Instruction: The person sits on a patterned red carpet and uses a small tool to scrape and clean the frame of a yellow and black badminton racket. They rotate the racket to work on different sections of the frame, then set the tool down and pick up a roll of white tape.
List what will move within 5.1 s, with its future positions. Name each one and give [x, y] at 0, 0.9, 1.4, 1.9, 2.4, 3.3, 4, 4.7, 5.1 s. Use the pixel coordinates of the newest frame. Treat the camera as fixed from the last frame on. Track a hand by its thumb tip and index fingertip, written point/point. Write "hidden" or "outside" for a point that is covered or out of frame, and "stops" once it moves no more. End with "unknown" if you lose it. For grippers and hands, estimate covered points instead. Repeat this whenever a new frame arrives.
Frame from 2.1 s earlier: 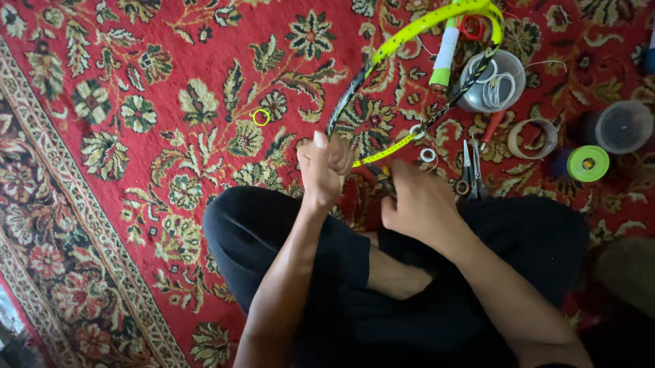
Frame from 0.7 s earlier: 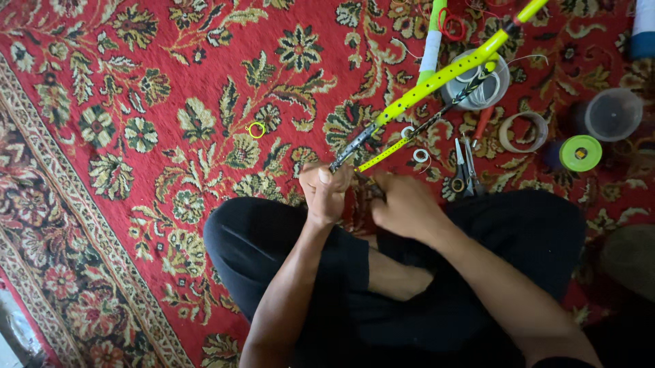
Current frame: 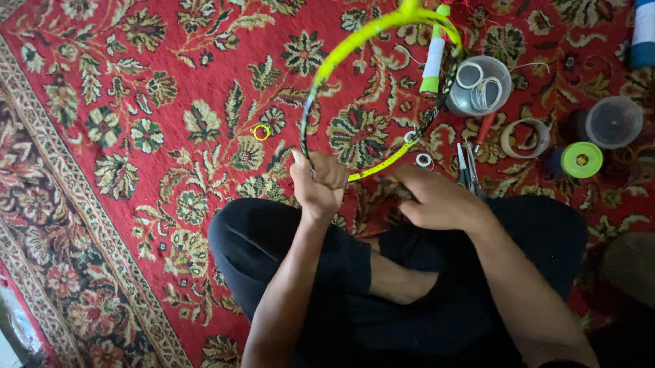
yellow and black badminton racket: [394, 51] [331, 42] [341, 54] [335, 53] [325, 61] [348, 16] [471, 31] [593, 115] outside
small yellow and black pliers: [399, 186] [439, 143] [447, 141] [438, 145] [453, 159] [450, 137] [397, 158] [470, 121] [470, 127]
left hand: [293, 155]/[316, 180] [281, 116]/[296, 90] [287, 122]/[300, 99] [281, 121]/[294, 97] [275, 125]/[292, 102] [292, 146]/[286, 110] [418, 233]/[406, 221] [444, 225]/[415, 169] [420, 199]/[406, 163]
right hand: [406, 206]/[393, 187] [427, 137]/[431, 128] [423, 137]/[441, 109] [425, 158]/[432, 119] [425, 178]/[421, 162] [424, 150]/[422, 136] [378, 163]/[369, 156] [441, 126]/[440, 112] [438, 127]/[440, 115]

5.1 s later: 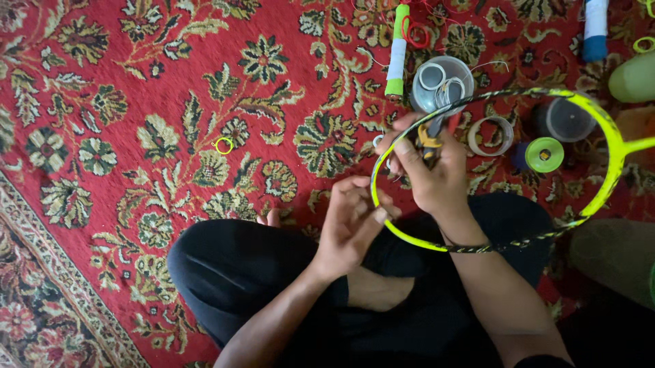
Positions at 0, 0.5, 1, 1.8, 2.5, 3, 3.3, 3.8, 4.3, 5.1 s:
yellow and black badminton racket: [615, 148] [506, 124] [461, 131] [471, 126] [472, 128] [472, 122] [473, 124] [462, 120] [426, 126] [400, 147]
small yellow and black pliers: [430, 140] [401, 147] [377, 171] [378, 204] [378, 205] [376, 204] [378, 205] [379, 203] [433, 188] [467, 166]
left hand: [386, 215]/[369, 179] [358, 208]/[362, 176] [352, 224]/[356, 186] [354, 223]/[358, 190] [358, 226]/[361, 190] [352, 224]/[360, 192] [352, 224]/[361, 193] [339, 205]/[345, 173] [302, 180]/[311, 158] [328, 185]/[344, 166]
right hand: [397, 141]/[399, 128] [379, 157]/[357, 143] [370, 160]/[340, 175] [382, 217]/[372, 182] [381, 214]/[366, 195] [373, 218]/[365, 197] [375, 215]/[369, 190] [382, 209]/[364, 182] [444, 158]/[438, 166] [450, 163]/[442, 151]

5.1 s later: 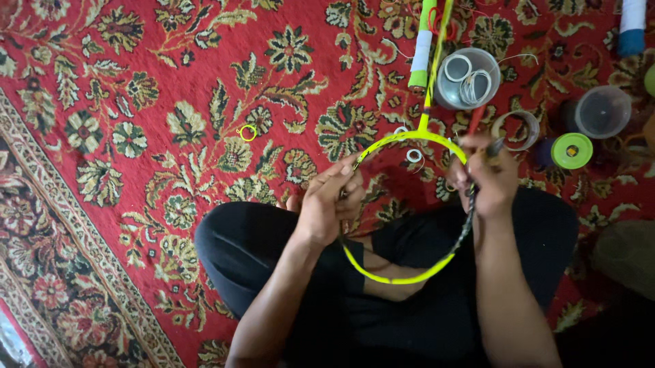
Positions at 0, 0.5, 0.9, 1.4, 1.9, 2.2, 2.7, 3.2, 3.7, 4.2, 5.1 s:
yellow and black badminton racket: [423, 134] [416, 132] [412, 130] [406, 131] [411, 132] [406, 130] [390, 129] [381, 129] [391, 129] [401, 131] [406, 134]
small yellow and black pliers: [489, 155] [393, 183] [380, 184] [375, 189] [385, 190] [384, 190] [389, 190] [388, 191] [400, 192] [386, 196] [377, 195]
left hand: [350, 169]/[366, 152] [358, 178]/[372, 155] [361, 181]/[375, 159] [359, 183]/[373, 160] [365, 185]/[381, 165] [362, 185]/[380, 164] [373, 190]/[378, 174] [379, 186]/[377, 186] [359, 171]/[371, 186] [358, 183]/[371, 166] [361, 183]/[376, 166]
right hand: [472, 152]/[464, 139] [387, 188]/[390, 183] [368, 188]/[380, 175] [368, 195]/[385, 188] [376, 202]/[384, 202] [387, 192]/[397, 184] [391, 183]/[392, 174] [395, 192]/[391, 153] [406, 204]/[406, 158] [389, 211]/[376, 179] [383, 205]/[375, 182]

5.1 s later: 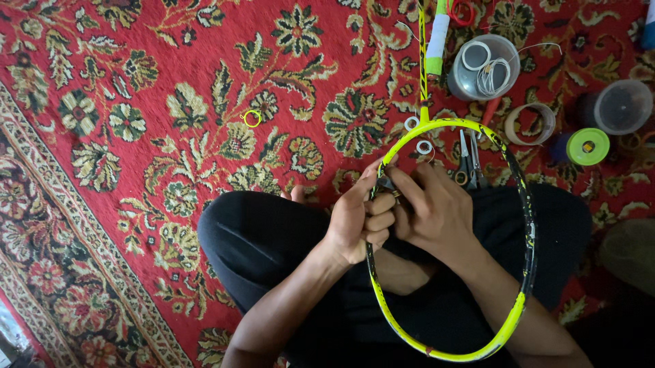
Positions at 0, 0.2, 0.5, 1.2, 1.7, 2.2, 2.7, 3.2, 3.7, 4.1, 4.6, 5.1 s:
yellow and black badminton racket: [425, 125] [425, 124] [423, 123] [426, 125] [428, 126] [439, 135] [427, 130] [426, 127] [437, 132] [428, 128] [427, 130] [422, 125]
small yellow and black pliers: [392, 188] [392, 187] [391, 188] [403, 196] [400, 193] [407, 194] [409, 181] [402, 181] [411, 185] [407, 180] [404, 181] [426, 159]
left hand: [375, 174]/[391, 157] [376, 174]/[393, 157] [375, 175]/[392, 156] [381, 180]/[398, 161] [381, 179]/[397, 162] [385, 185]/[400, 168] [378, 182]/[395, 164] [380, 182]/[395, 164] [388, 187]/[401, 184] [383, 184]/[397, 166] [381, 183]/[396, 163] [365, 169]/[384, 153]
right hand: [397, 198]/[391, 174] [397, 198]/[392, 175] [397, 202]/[390, 176] [403, 206]/[388, 193] [400, 200]/[396, 174] [423, 217]/[393, 203] [408, 183]/[405, 163] [397, 183]/[400, 166] [422, 212]/[397, 181] [404, 186]/[404, 161] [401, 185]/[399, 163] [431, 173]/[415, 141]

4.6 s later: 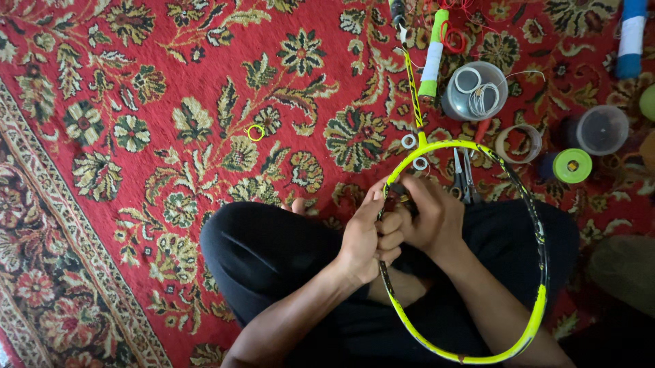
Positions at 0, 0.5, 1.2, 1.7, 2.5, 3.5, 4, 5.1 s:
yellow and black badminton racket: [424, 147] [419, 142] [388, 120] [360, 105] [414, 35] [433, 31] [411, 47] [368, 95]
small yellow and black pliers: [402, 195] [422, 175] [486, 178] [481, 181] [503, 173] [495, 172] [483, 169] hidden
left hand: [381, 196]/[394, 178] [365, 183]/[383, 168] [337, 166]/[350, 143] [313, 163]/[325, 144] [348, 164]/[353, 134] [346, 161]/[346, 132] [332, 157]/[350, 138] [343, 134]/[352, 159]
right hand: [399, 198]/[397, 178] [427, 188]/[412, 158] [482, 185]/[467, 181] [470, 184]/[455, 189] [488, 166]/[474, 159] [472, 164]/[465, 157] [455, 167]/[452, 160] [522, 126]/[533, 114]

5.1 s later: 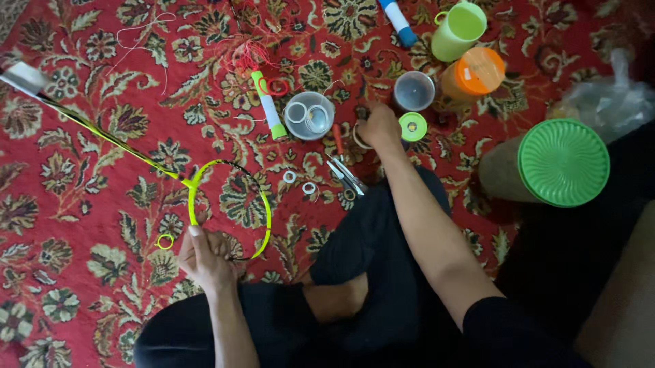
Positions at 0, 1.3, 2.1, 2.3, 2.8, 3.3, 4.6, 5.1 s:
yellow and black badminton racket: [191, 185] [193, 182] [189, 178] [188, 180] [196, 180] [187, 178] [213, 156] [221, 159]
coil of white string: [317, 118] [313, 111] [353, 91] stops
clear round plastic lid: [309, 114] [309, 114] [302, 117] [299, 143] [301, 148] [284, 154] [273, 204] [273, 204]
round tub of black grommets: [309, 118] [309, 118] [304, 120] [301, 145] [303, 151] [295, 152] stops
left hand: [189, 225]/[210, 238] [200, 226]/[215, 214] [196, 222]/[210, 210] [197, 223]/[206, 208] [207, 223]/[213, 209] [199, 220]/[205, 205] [237, 196]/[220, 180] [245, 196]/[229, 173]
right hand: [359, 121]/[364, 107] [309, 125]/[304, 121] [310, 116]/[325, 107] [308, 138]/[315, 128] [312, 143]/[317, 133] [300, 154]/[297, 141] [297, 150]/[302, 146] [275, 149]/[278, 149]

